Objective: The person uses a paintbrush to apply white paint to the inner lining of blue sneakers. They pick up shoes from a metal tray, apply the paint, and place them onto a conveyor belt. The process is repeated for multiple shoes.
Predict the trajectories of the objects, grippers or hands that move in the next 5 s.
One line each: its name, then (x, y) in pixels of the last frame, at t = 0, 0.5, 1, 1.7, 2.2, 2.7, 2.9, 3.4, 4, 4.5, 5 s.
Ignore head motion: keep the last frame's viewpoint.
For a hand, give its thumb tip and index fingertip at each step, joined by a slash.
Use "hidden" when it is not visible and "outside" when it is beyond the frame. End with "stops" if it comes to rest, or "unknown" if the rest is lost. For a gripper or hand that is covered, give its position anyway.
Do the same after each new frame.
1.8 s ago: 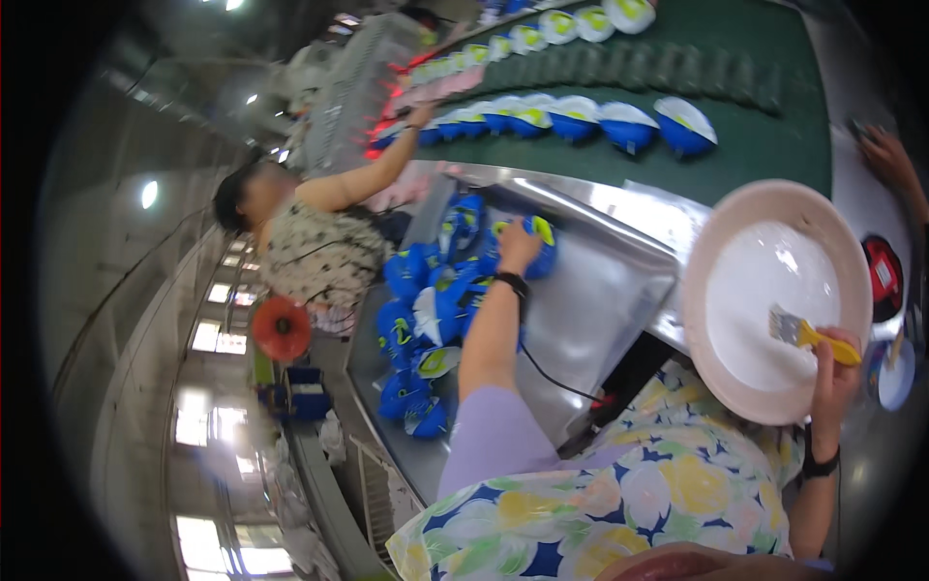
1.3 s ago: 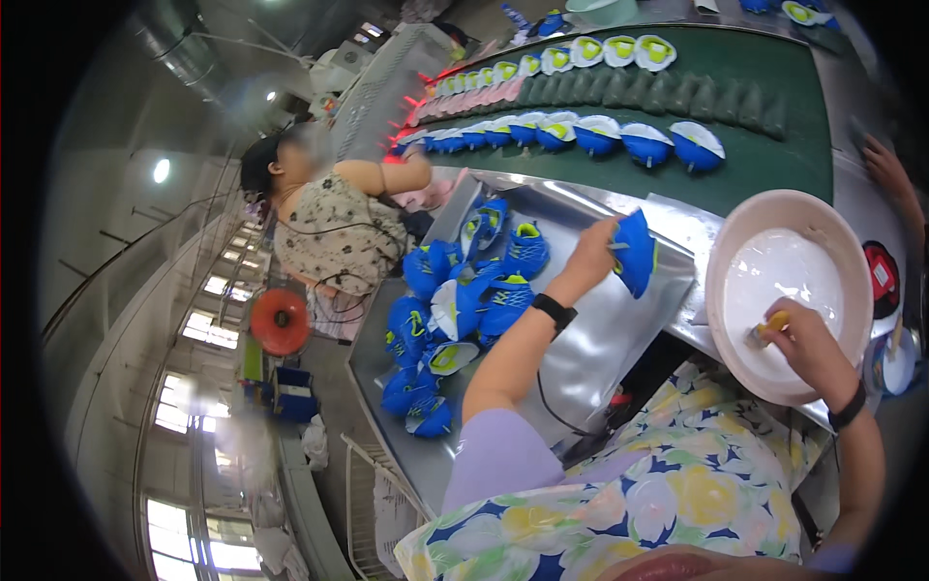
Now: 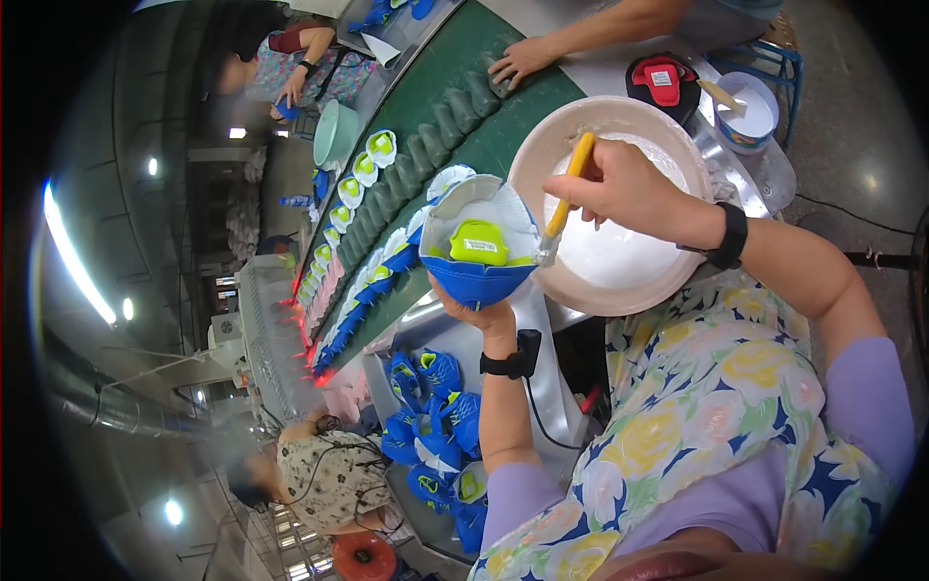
yellow-handled paintbrush: (566, 198) (553, 269) (545, 227) (572, 203) (642, 202) (651, 203) (651, 190) (603, 248) (559, 155) (570, 192) hidden
blue sneaker with white lining: (479, 244) (538, 289) (528, 277) (516, 241) (466, 173) (452, 188) stops
blue sneaker with white lining: (440, 373) (440, 373) (440, 373) (440, 373) (440, 373) (438, 391) (458, 353) (444, 300) (522, 249) (483, 235) (532, 264)
left hand: (443, 281)/(430, 252) (498, 260)/(530, 240) (505, 261)/(541, 246) (474, 239)/(480, 215) (481, 191)/(466, 181) (433, 384)/(423, 389) (467, 335)/(453, 329) (449, 321)/(439, 304) (479, 257)/(478, 229) (446, 273)/(438, 245) (514, 255)/(518, 233)
right hand: (555, 184)/(572, 186) (569, 252)/(557, 243) (543, 254)/(537, 233) (578, 222)/(571, 203) (654, 205)/(651, 190) (667, 194)/(659, 187) (664, 181)/(660, 174) (610, 257)/(609, 246) (549, 174)/(565, 147) (557, 183)/(581, 184) (575, 260)/(563, 257)

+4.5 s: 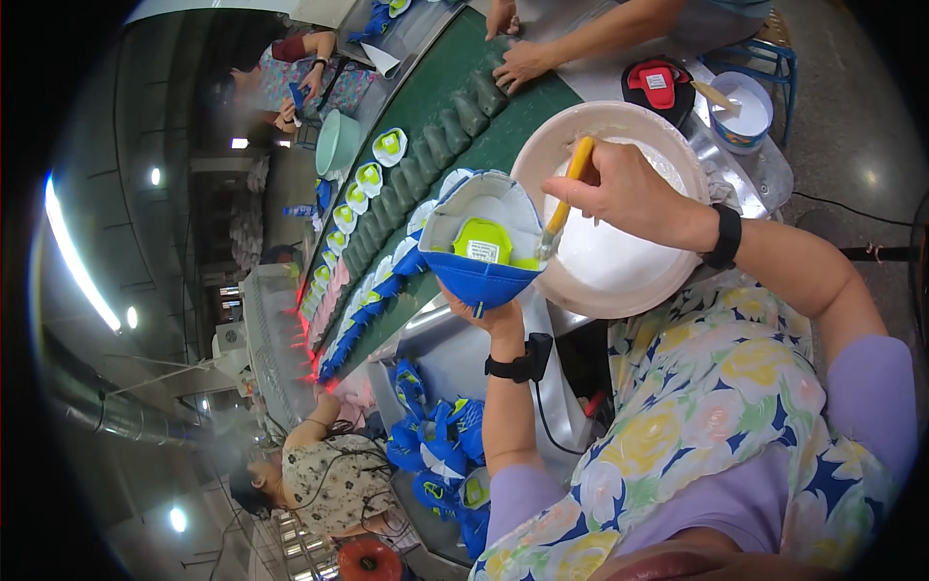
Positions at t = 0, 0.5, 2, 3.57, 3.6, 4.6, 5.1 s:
yellow-handled paintbrush: (566, 198) hidden (566, 230) (656, 195) (655, 196) (649, 192) (653, 185)
blue sneaker with white lining: (482, 243) (532, 270) (537, 264) (446, 208) stops
blue sneaker with white lining: hidden hidden hidden (502, 416) (503, 414) (547, 364) (524, 352)
blue sneaker with white lining: hidden hidden hidden (456, 441) (454, 436) (447, 381) (447, 381)
left hand: (448, 280)/(440, 253) (515, 262)/(518, 239) (497, 256)/(505, 226) (484, 476)/(487, 485) (483, 466)/(487, 476) (512, 385)/(501, 370) (499, 373)/(491, 366)
right hand: (553, 190)/(577, 189) (573, 265)/(561, 262) (572, 241)/(569, 227) (664, 182)/(663, 179) (664, 181)/(662, 178) (659, 178)/(654, 175) (658, 155)/(652, 157)

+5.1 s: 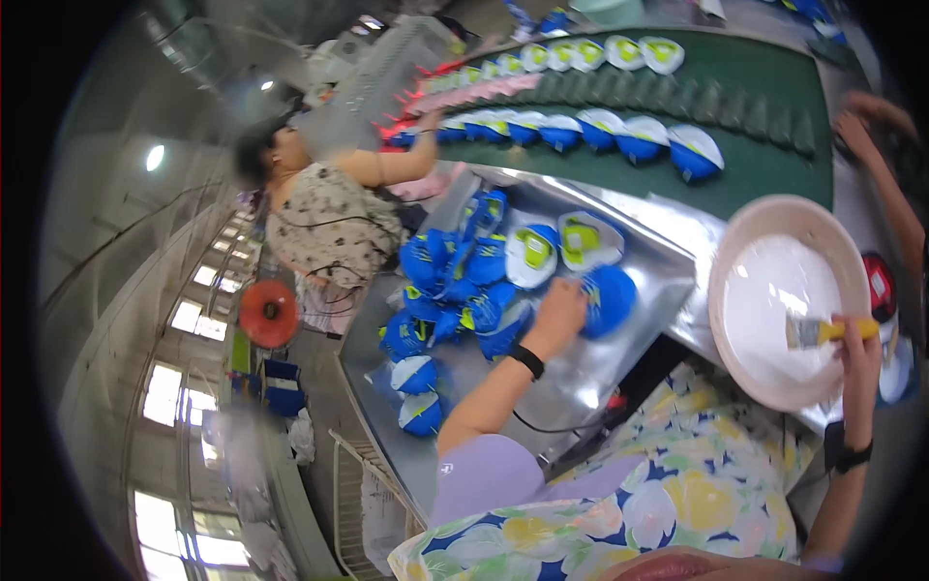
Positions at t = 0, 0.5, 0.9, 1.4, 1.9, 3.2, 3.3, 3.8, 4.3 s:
yellow-handled paintbrush: (829, 331) (809, 304) (785, 315) (837, 258) (836, 271) (803, 319) (811, 303) (842, 293) (831, 321)
blue sneaker with white lining: (604, 301) (609, 308) (608, 268) (715, 267) (714, 218) (694, 317) (712, 297) (726, 288) (697, 168)
left hand: (583, 296)/(581, 284) (586, 317)/(610, 314) (590, 252)/(598, 234) (713, 248)/(725, 231) (684, 228)/(684, 195) (698, 256)/(725, 281) (697, 246)/(738, 275) (719, 236)/(736, 240) (679, 171)/(681, 168)
right hand: (852, 324)/(845, 318) (814, 299)/(815, 293) (777, 329)/(782, 314) (833, 265)/(839, 248) (842, 259)/(844, 271) (792, 339)/(801, 318) (797, 314)/(808, 298) (836, 301)/(841, 287) (830, 330)/(840, 322)

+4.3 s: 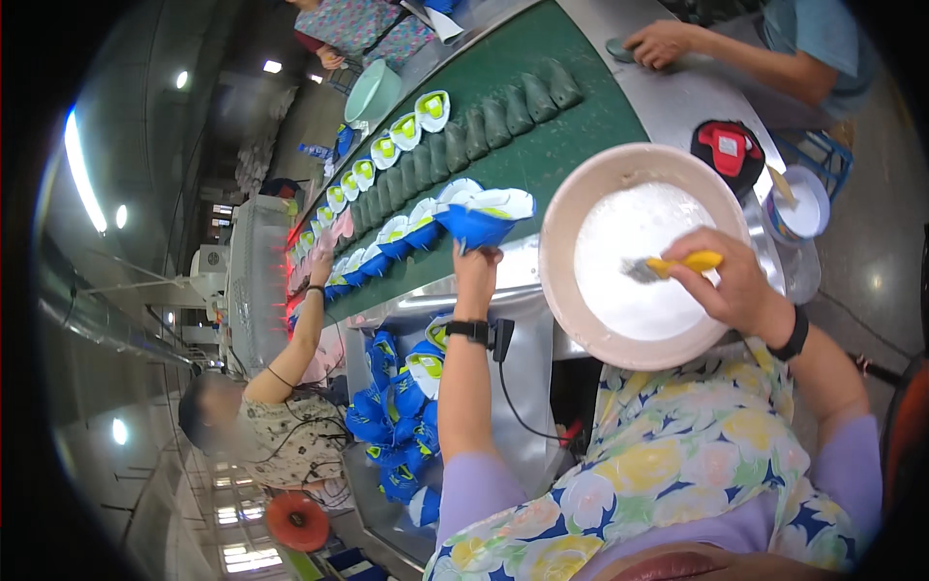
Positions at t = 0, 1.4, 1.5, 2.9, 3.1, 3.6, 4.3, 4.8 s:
yellow-handled paintbrush: (671, 266) (626, 286) (628, 279) (636, 250) (646, 238) (608, 274) (638, 263) (678, 267)
blue sneaker with white lining: (486, 216) (451, 215) stops
blue sneaker with white lining: (440, 333) (539, 400) (541, 397) (561, 274) (539, 279) (578, 316) (550, 280) (505, 182)
left hand: (477, 230)/(477, 224) (522, 421)/(542, 402) (527, 419)/(547, 402) (506, 286)/(483, 255) (502, 279)/(493, 255) (538, 290)/(575, 292) (506, 268)/(508, 239) (501, 210)/(483, 198)
right hand: (677, 273)/(682, 257) (622, 293)/(634, 276) (622, 288)/(633, 270) (629, 233)/(642, 237) (644, 240)/(649, 228) (599, 301)/(608, 273) (640, 280)/(639, 263) (688, 270)/(690, 257)

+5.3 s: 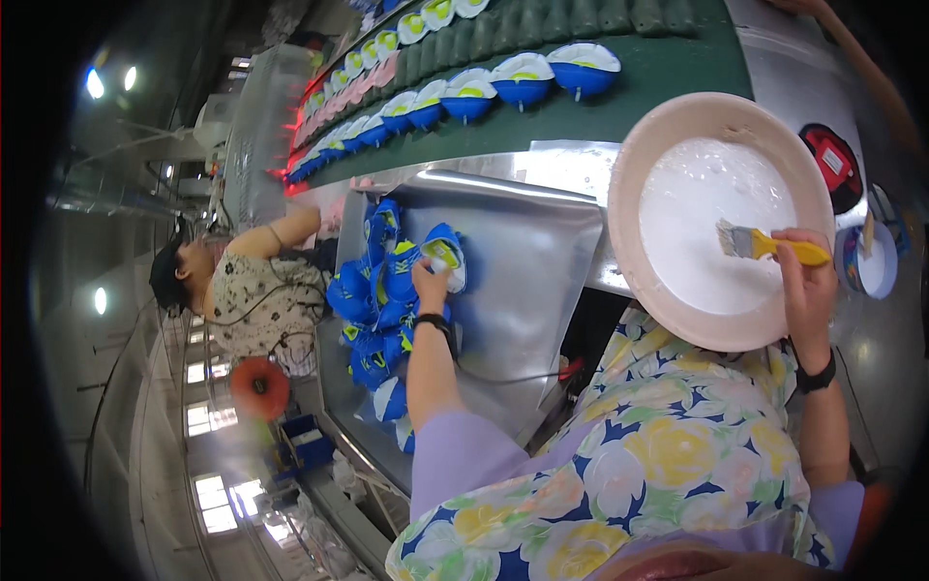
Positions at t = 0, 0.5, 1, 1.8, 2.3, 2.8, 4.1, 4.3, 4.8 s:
yellow-handled paintbrush: (769, 245) (757, 235) (751, 241) (749, 247) (752, 198) (754, 203) (773, 219) (739, 218) (767, 247)
blue sneaker with white lining: (443, 257) (453, 232) (484, 238) (553, 306) (627, 265) (632, 200) (658, 257) (665, 244) (594, 69)
left hand: (441, 268)/(427, 259) (467, 239)/(438, 256) (481, 270)/(476, 267) (533, 307)/(549, 290) (562, 219)/(573, 184) (532, 198)/(547, 161) (582, 192)/(607, 175) (593, 177)/(611, 156) (581, 90)/(569, 71)
right hand: (784, 248)/(786, 236) (768, 233)/(772, 221) (759, 234)/(765, 223) (739, 260)/(751, 240) (740, 219)/(752, 187) (760, 190)/(766, 193) (763, 218)/(775, 198) (726, 240)/(735, 219) (771, 261)/(782, 247)

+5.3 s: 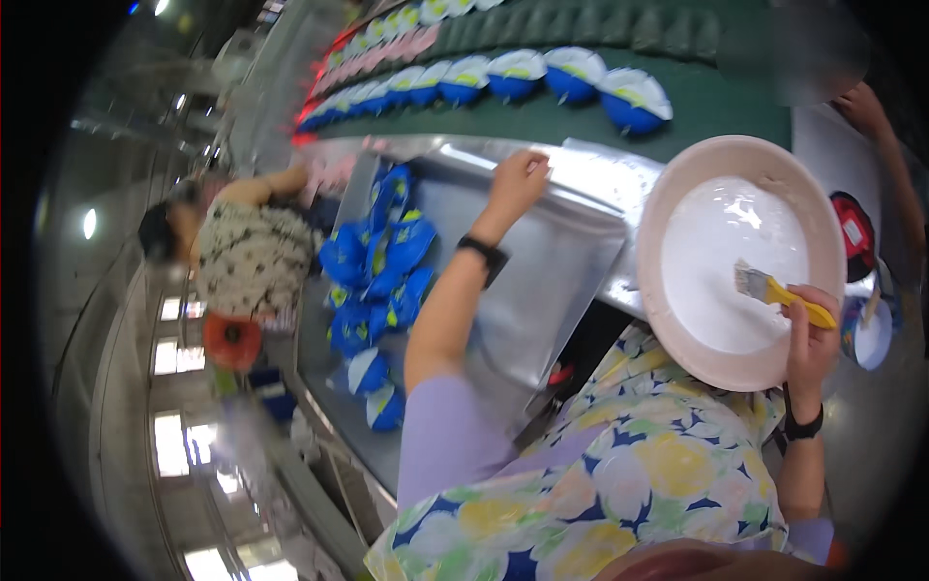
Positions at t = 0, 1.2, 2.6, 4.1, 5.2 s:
yellow-handled paintbrush: (781, 296) (802, 278) (745, 273) (784, 278) (777, 268)
blue sneaker with white lining: hidden hidden (557, 280) (665, 189) (649, 253)
left hand: (544, 164)/(543, 159) (359, 349)/(374, 348) (537, 312)/(569, 302) (617, 190)/(622, 151) (621, 190)/(657, 187)
right hand: (798, 305)/(800, 292) (824, 278)/(821, 268) (742, 275)/(747, 265) (795, 272)/(786, 270) (771, 272)/(781, 255)

